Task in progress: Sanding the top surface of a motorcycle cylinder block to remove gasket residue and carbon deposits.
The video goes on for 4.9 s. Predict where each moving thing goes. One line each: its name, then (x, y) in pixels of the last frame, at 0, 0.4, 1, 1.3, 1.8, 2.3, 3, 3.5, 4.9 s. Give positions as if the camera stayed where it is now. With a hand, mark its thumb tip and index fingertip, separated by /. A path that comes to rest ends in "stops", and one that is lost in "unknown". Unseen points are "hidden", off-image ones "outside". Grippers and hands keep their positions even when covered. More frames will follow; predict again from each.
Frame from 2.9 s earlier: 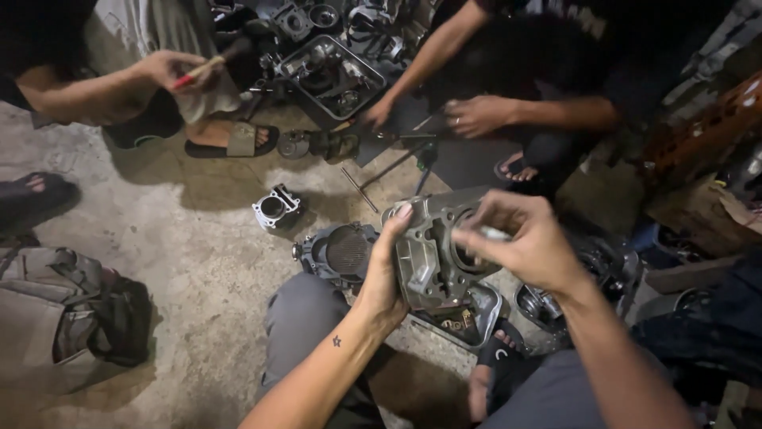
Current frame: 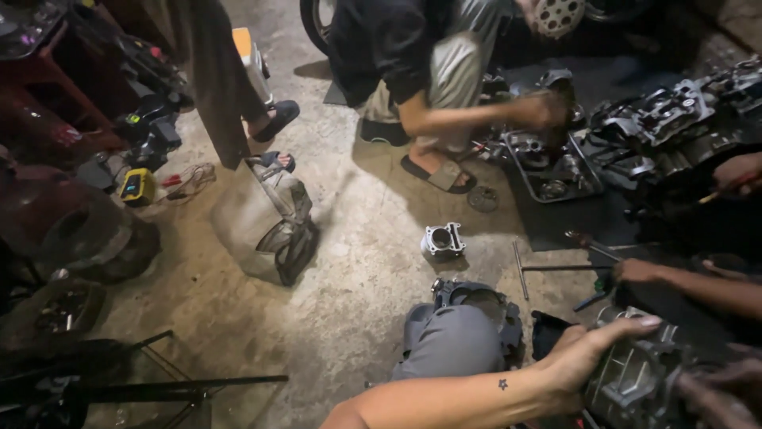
large grey motorcycle cylinder block: (643, 375) (667, 389) (672, 387) (657, 382) (655, 389) (671, 370) (637, 347) (626, 341) (668, 338)
left hand: (644, 323)/(650, 346) (644, 325)/(652, 346) (634, 322)/(651, 340) (602, 306)/(648, 315) (607, 304)/(639, 326) (593, 287)/(654, 329) (560, 280)/(613, 290) (565, 281)/(616, 281) (639, 342)/(621, 309)
right hand: (683, 397)/(678, 397) (723, 427)/outside outside (761, 421)/outside (715, 426)/(702, 398) (748, 405)/(709, 372) (669, 399)/(657, 380) (728, 426)/(692, 398) outside/(730, 361)

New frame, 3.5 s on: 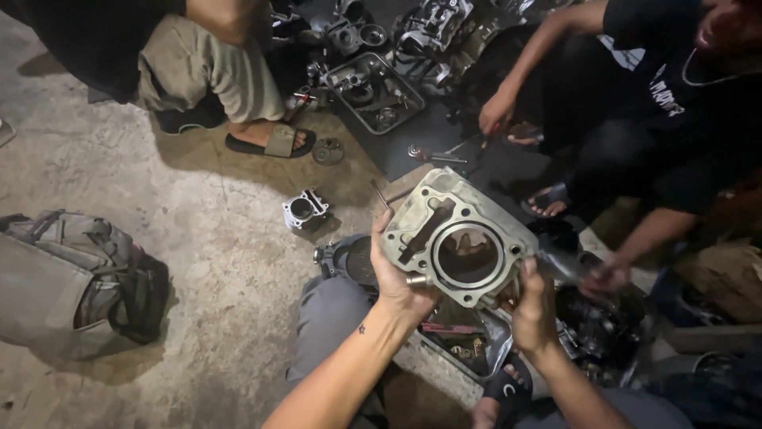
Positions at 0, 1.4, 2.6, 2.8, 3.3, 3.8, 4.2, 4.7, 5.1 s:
large grey motorcycle cylinder block: (456, 244) (484, 226) (493, 247) (495, 248) (497, 252) stops
left hand: (387, 215)/(429, 197) (459, 244)/(448, 217) (478, 287)/(475, 237) (482, 288)/(476, 238) (486, 290)/(482, 243) (487, 289)/(487, 246) (488, 290)/(488, 249) (486, 286)/(486, 244) (486, 287)/(484, 250)
right hand: (538, 276)/(517, 263) (579, 237)/(531, 222) (518, 254)/(533, 244) (520, 262)/(534, 252) (515, 270)/(527, 260) (514, 269)/(525, 259) (517, 272)/(528, 266) (516, 274)/(525, 270) (521, 266)/(530, 261)

